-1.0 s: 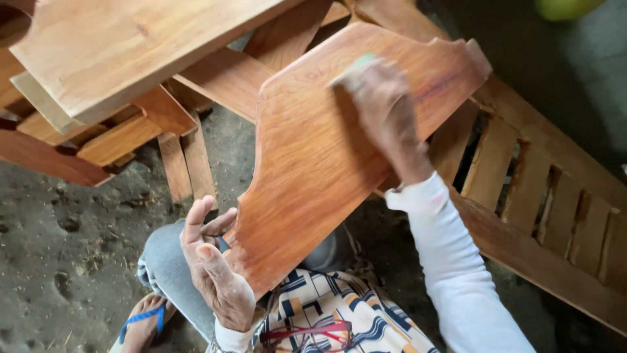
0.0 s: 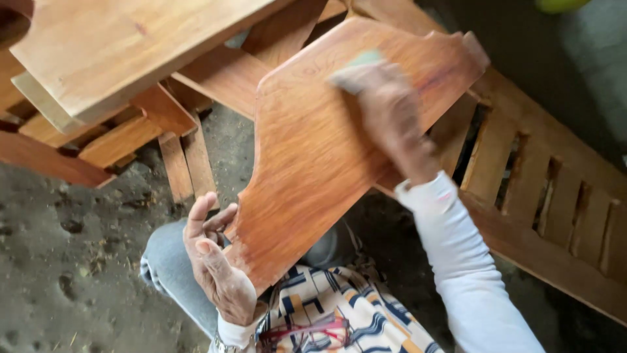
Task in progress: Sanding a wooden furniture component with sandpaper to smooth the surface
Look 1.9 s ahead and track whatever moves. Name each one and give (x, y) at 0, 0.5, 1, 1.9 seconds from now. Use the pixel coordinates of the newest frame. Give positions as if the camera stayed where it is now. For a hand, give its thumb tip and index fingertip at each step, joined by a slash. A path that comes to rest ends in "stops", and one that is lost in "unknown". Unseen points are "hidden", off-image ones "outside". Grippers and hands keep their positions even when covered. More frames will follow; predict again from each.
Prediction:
green sandpaper pad: (357, 71) (293, 169) (253, 232) (317, 151)
left hand: (198, 244)/(206, 200) (186, 244)/(199, 198) (165, 251)/(201, 199) (167, 226)/(205, 187)
right hand: (348, 90)/(330, 84) (310, 194)/(293, 185) (257, 243)/(240, 245) (318, 160)/(297, 160)

